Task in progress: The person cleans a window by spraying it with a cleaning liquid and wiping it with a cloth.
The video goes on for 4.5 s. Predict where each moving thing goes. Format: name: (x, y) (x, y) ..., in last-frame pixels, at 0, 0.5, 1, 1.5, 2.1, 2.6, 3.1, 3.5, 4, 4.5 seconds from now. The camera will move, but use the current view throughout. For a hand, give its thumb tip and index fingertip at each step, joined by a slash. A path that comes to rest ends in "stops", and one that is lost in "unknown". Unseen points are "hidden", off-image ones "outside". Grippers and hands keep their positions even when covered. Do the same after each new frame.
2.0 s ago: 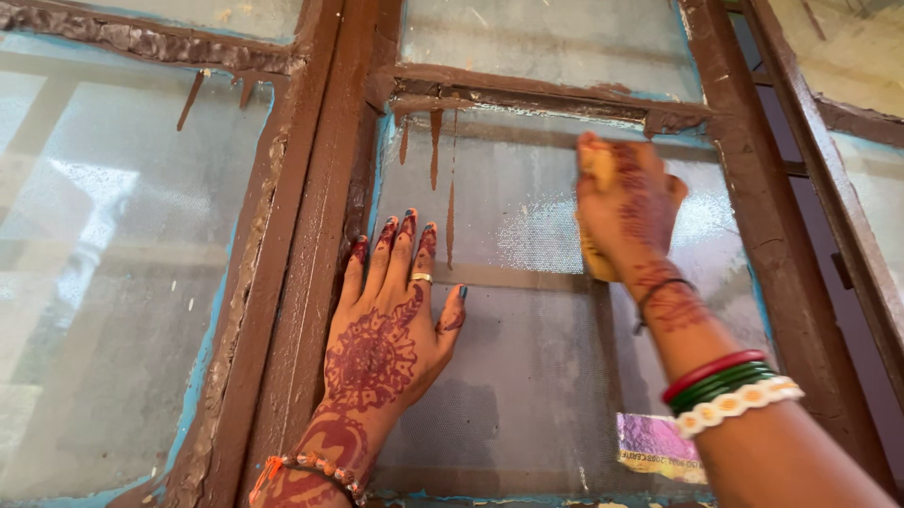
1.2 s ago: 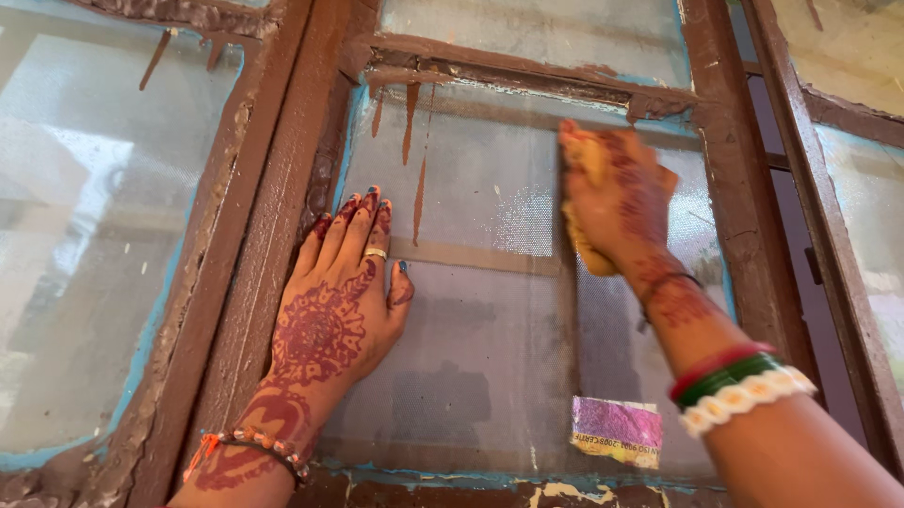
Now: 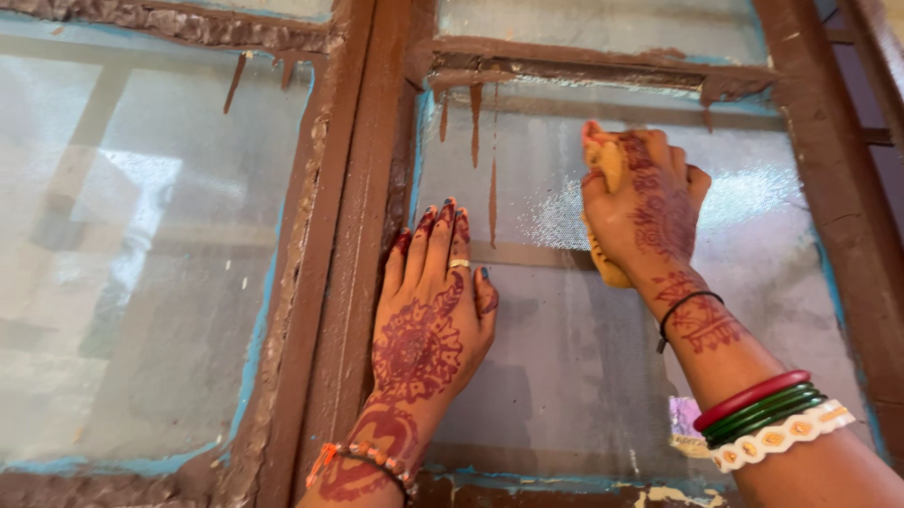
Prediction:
yellow cloth: (610, 186) (559, 396) (643, 217) (557, 417) (547, 169) (506, 397) (645, 300) (814, 342) (496, 360) (723, 384)
left hand: (477, 277)/(454, 213) (473, 285)/(460, 233) (485, 325)/(471, 264) (491, 319)/(479, 258) (493, 320)/(480, 257) (470, 298)/(439, 234) (496, 323)/(502, 286) (503, 337)/(502, 306) (469, 317)/(452, 267) (510, 368)/(514, 320)
right hand: (593, 176)/(603, 147) (551, 408)/(525, 338) (607, 195)/(606, 174) (555, 434)/(516, 403) (526, 152)/(539, 128) (456, 373)/(454, 319) (622, 296)/(611, 245) (802, 343)/(785, 301) (486, 351)/(481, 303) (702, 382)/(688, 313)

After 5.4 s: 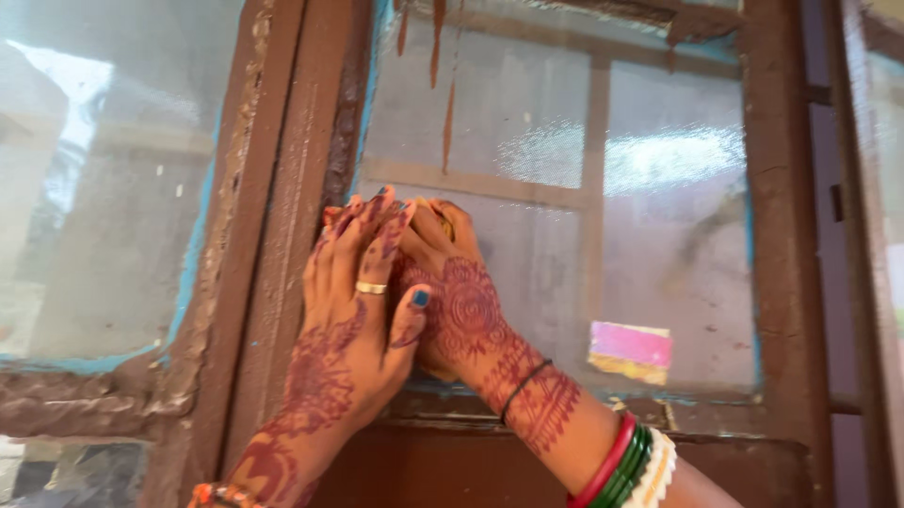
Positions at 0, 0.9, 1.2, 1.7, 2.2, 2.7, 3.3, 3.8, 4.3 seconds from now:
yellow cloth: (438, 247) (681, 186) (510, 128) (429, 290) (428, 43) (454, 317) (589, 70) (623, 134) (494, 284)
left hand: (422, 288)/(397, 205) (437, 298)/(426, 224) (438, 289)/(399, 204) (431, 289)/(369, 194) (436, 292)/(380, 203) (430, 284)/(374, 199) (427, 290)/(382, 208) (436, 293)/(394, 211) (405, 295)/(392, 232)
right hand: (378, 303)/(365, 226) (668, 164)/(695, 125) (497, 122)/(505, 58) (417, 287)/(388, 256) (409, 52)/(399, 16) (437, 326)/(400, 290) (569, 48)/(592, 18) (598, 113)/(614, 84) (486, 304)/(450, 233)

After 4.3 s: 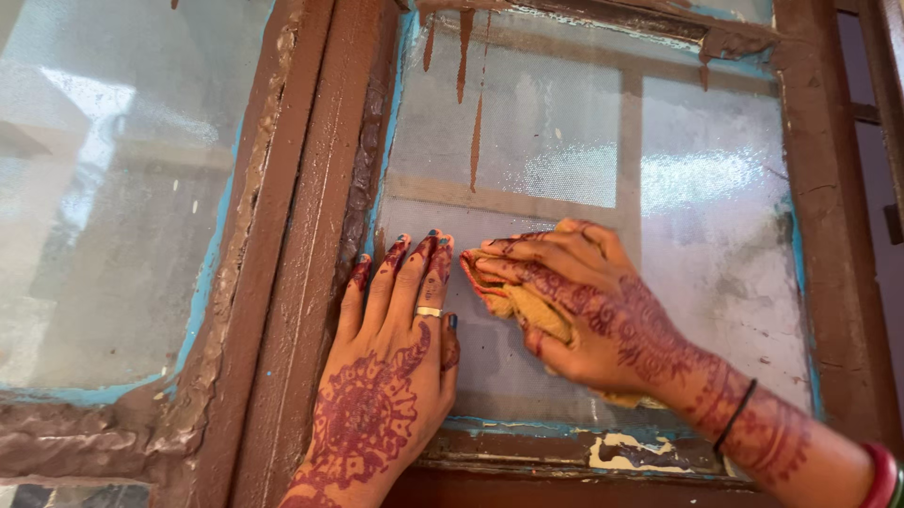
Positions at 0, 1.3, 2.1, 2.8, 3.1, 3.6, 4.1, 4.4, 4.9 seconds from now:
yellow cloth: (537, 310) (741, 223) (657, 239) (573, 164) (655, 122) (579, 256) (687, 175) (627, 290) (632, 234)
left hand: (442, 323)/(429, 255) (444, 330)/(449, 257) (539, 203)/(541, 146) (536, 156)/(530, 101) (538, 165)/(547, 108) (537, 166)/(537, 114) (527, 179)/(526, 115) (524, 178)/(515, 115) (524, 180)/(516, 115)
right hand: (527, 332)/(490, 256) (708, 222)/(705, 179) (641, 251)/(641, 201) (563, 167)/(576, 111) (634, 110)/(653, 70) (568, 266)/(575, 189) (664, 165)/(674, 122) (614, 307)/(597, 230) (616, 247)/(621, 185)

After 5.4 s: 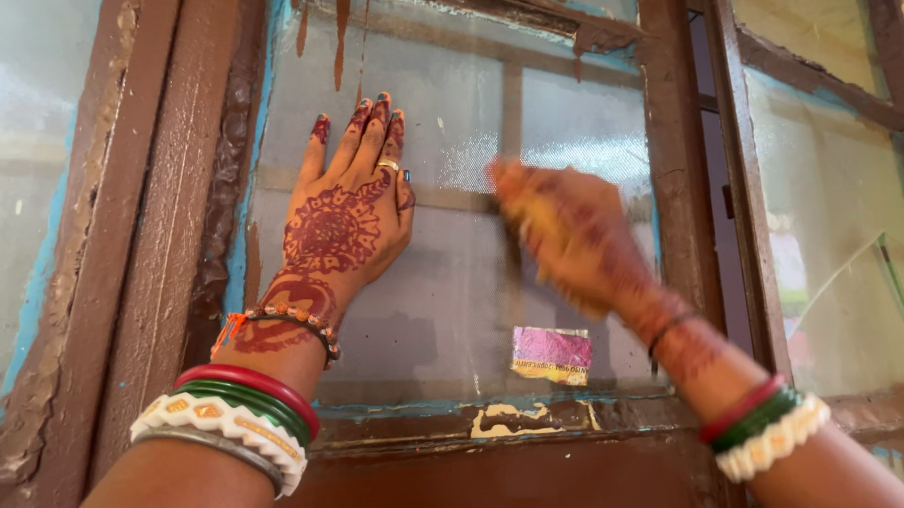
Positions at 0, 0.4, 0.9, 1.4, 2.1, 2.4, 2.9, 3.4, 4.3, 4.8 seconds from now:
yellow cloth: (545, 229) (517, 246) (586, 196) (475, 204) (425, 203) (551, 155) (367, 165) (605, 203) (559, 219) (609, 161)
left hand: (397, 179)/(388, 119) (397, 181)/(388, 120) (393, 194)/(385, 132) (391, 196)/(383, 134) (389, 200)/(378, 134) (363, 194)/(338, 120) (339, 189)/(324, 128) (354, 181)/(340, 117) (493, 167)/(476, 109) (492, 169)/(478, 110)
right hand: (517, 220)/(499, 178) (507, 257)/(511, 204) (568, 184)/(580, 140) (464, 213)/(461, 153) (419, 213)/(420, 146) (526, 143)/(536, 107) (359, 170)/(359, 106) (588, 184)/(606, 149) (545, 222)/(540, 172) (591, 143)/(593, 116)

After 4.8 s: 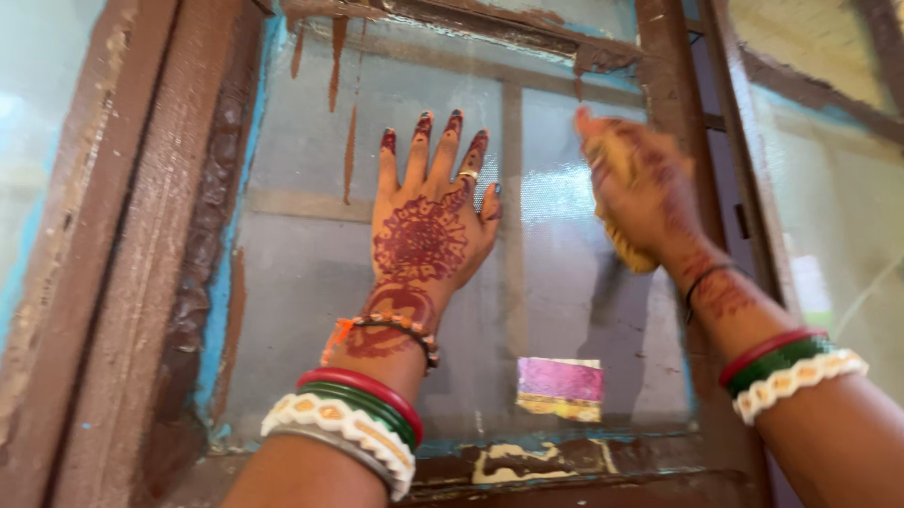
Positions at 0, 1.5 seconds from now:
yellow cloth: (616, 181) (347, 349)
left hand: (494, 189)/(479, 129) (329, 368)/(293, 288)
right hand: (597, 162)/(597, 135) (341, 372)/(327, 284)

